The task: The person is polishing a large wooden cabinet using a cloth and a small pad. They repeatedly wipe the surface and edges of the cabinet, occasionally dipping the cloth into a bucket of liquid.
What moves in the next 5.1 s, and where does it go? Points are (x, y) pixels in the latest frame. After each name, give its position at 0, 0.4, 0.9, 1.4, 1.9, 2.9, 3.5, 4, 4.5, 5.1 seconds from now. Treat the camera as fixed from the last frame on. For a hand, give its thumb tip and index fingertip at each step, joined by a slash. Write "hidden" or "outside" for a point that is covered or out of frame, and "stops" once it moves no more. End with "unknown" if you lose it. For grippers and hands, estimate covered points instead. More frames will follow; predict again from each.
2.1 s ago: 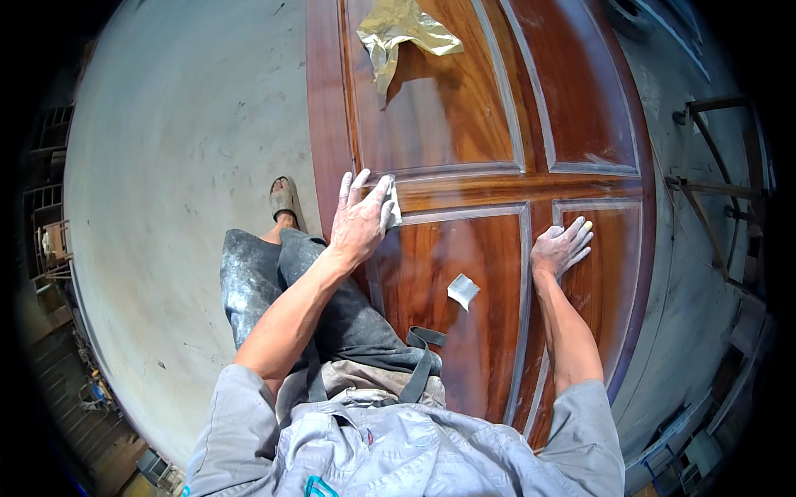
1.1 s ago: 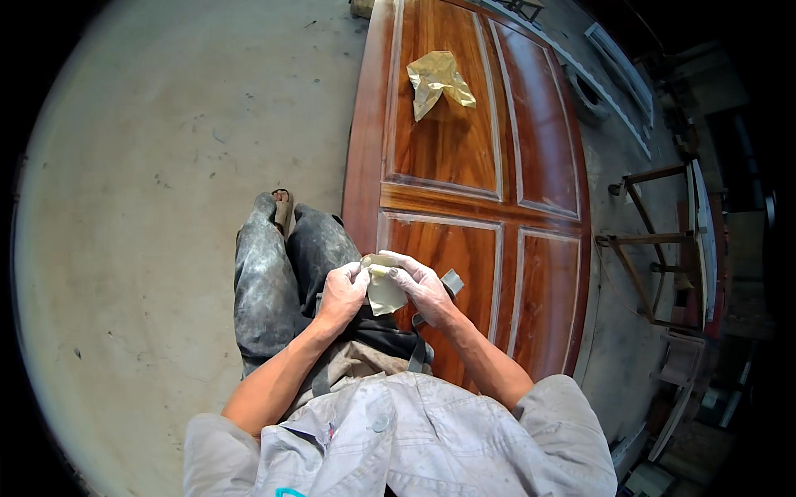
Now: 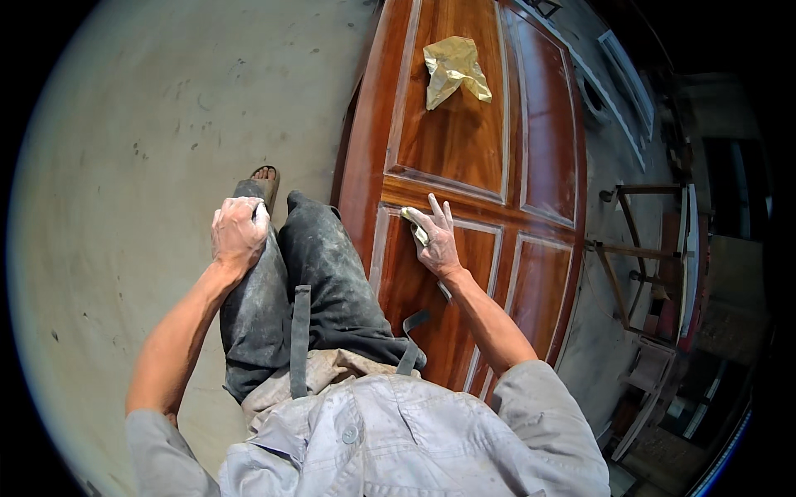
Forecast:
pale folded sanding cloth: (418, 230) (429, 227) (420, 223) (422, 223) (405, 224) (402, 230) (445, 196) (404, 187) (439, 199) (435, 198)
left hand: (259, 208)/(258, 203) (248, 205)/(246, 203) (243, 204)/(241, 203) (243, 205)/(238, 206) (246, 204)/(242, 203) (248, 202)/(242, 202) (228, 211)/(226, 212) (237, 209)/(234, 207) (230, 214)/(227, 212) (232, 215)/(230, 214)
right hand: (419, 234)/(408, 210) (437, 230)/(411, 209) (430, 227)/(400, 207) (431, 224)/(403, 207) (413, 225)/(389, 207) (412, 233)/(387, 211) (449, 199)/(432, 179) (413, 193)/(392, 171) (442, 204)/(422, 177) (438, 203)/(418, 177)

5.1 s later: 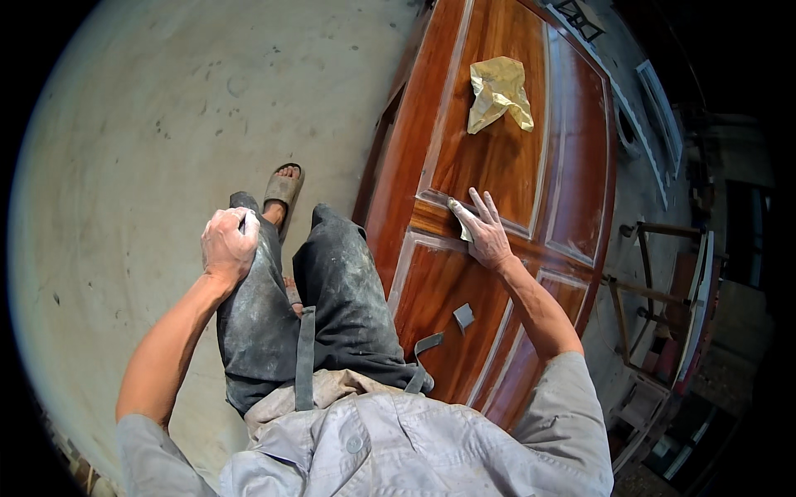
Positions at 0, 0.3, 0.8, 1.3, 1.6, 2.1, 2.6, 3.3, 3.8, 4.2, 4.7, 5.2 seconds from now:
pale folded sanding cloth: (464, 225) (462, 223) (435, 213) (470, 217) (437, 203) (533, 246) (529, 242) (513, 230) (442, 204) (429, 197) (476, 218) (466, 215)
right hand: (466, 230)/(451, 201) (466, 226)/(449, 198) (447, 217)/(427, 190) (475, 222)/(466, 205) (446, 218)/(442, 198) (542, 233)/(550, 216) (528, 234)/(530, 232) (506, 223)/(511, 225) (444, 200)/(451, 202) (431, 194)/(436, 195) (470, 205)/(475, 207) (464, 202)/(471, 205)

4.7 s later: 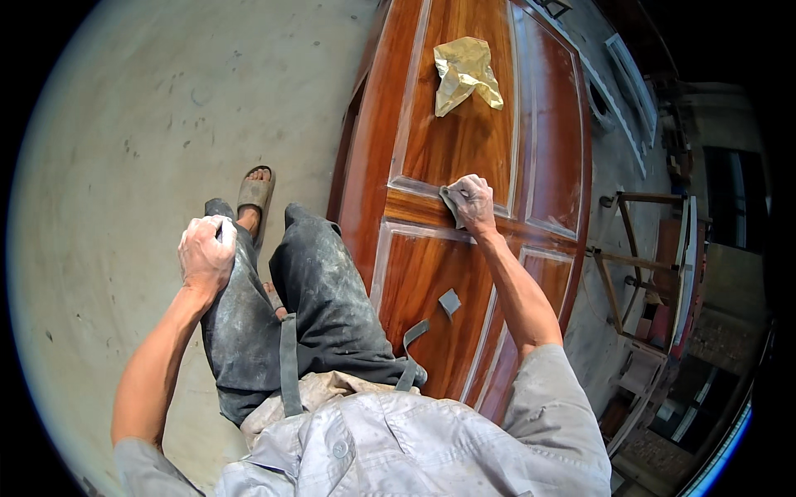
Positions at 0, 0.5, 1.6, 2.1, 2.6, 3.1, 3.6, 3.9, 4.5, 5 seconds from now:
pale folded sanding cloth: (450, 203) (439, 200) (421, 243) (388, 234) (500, 260) (432, 249) (458, 278) (431, 312) (394, 320) (406, 316)
left hand: (226, 224)/(223, 223) (225, 224)/(223, 221) (224, 223)/(222, 222) (223, 220)/(219, 218) (217, 222)/(214, 217) (222, 220)/(217, 218) (224, 216)/(221, 217) (279, 228)/(280, 214) (392, 290)/(406, 296) (402, 342)/(416, 286)
right hand: (442, 190)/(448, 192) (436, 187)/(443, 189) (416, 223)/(422, 224) (396, 222)/(401, 222) (500, 245)/(502, 243) (429, 232)/(431, 230) (463, 265)/(464, 265) (445, 295)/(447, 291) (412, 302)/(408, 294) (408, 308)/(400, 327)

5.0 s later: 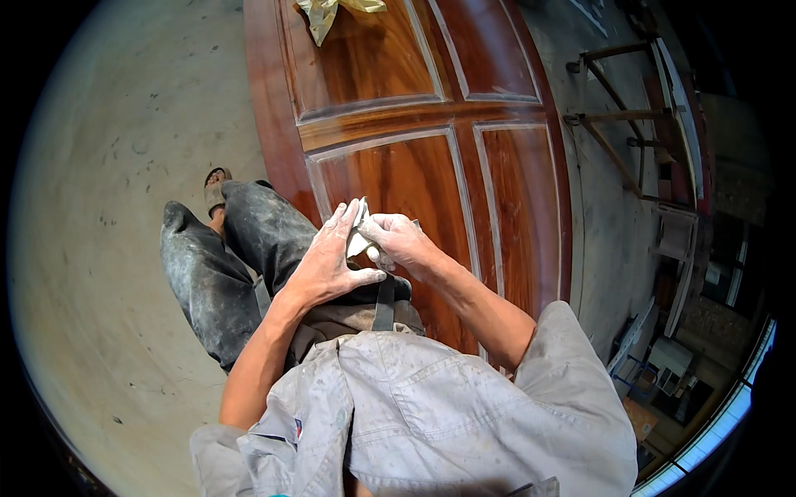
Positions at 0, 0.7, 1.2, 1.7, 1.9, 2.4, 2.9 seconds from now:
pale folded sanding cloth: (359, 234) (326, 222) hidden hidden hidden hidden hidden
small grey square pad: hidden (412, 233) (402, 192) (357, 23) (397, 48) (388, 48) (385, 47)
crumpled yellow sheet: (332, 11) (332, 11) (332, 11) outside outside stops
left hand: (367, 261)/(356, 201) (311, 238)/(320, 192) (332, 218)/(326, 192) (333, 209)/(319, 179) (326, 186)/(311, 160) (312, 155)/(294, 126) (305, 141)/(290, 116)
right hand: (357, 225)/(359, 247) (414, 234)/(413, 217) (407, 192)/(402, 180) (360, 27)/(359, 20) (398, 53)/(397, 42) (394, 59)/(393, 41) (392, 57)/(392, 40)

